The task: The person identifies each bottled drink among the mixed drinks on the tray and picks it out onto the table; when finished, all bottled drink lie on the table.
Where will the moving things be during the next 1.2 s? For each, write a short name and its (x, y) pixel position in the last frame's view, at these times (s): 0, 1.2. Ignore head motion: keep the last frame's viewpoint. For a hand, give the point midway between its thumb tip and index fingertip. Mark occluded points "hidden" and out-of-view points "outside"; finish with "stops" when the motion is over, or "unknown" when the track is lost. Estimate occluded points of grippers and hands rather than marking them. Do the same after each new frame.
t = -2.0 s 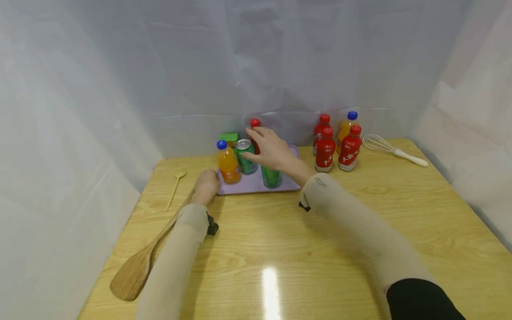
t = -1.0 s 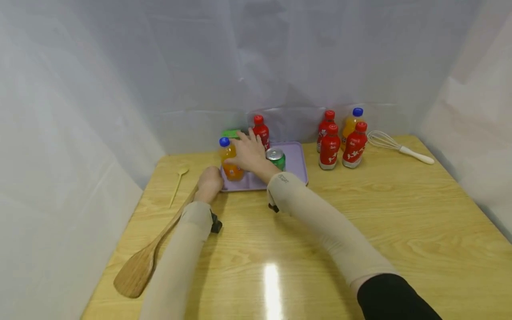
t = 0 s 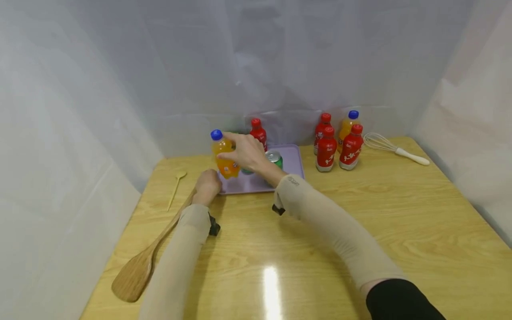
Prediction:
orange soda bottle with blue cap: (225, 156) (240, 153)
right hand: (214, 144) (231, 141)

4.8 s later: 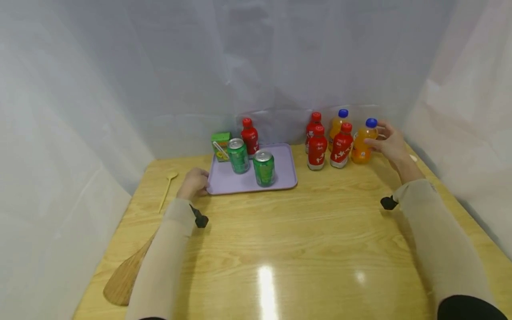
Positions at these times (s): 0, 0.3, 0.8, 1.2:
right hand: (357, 132) (359, 132) (365, 112) unknown

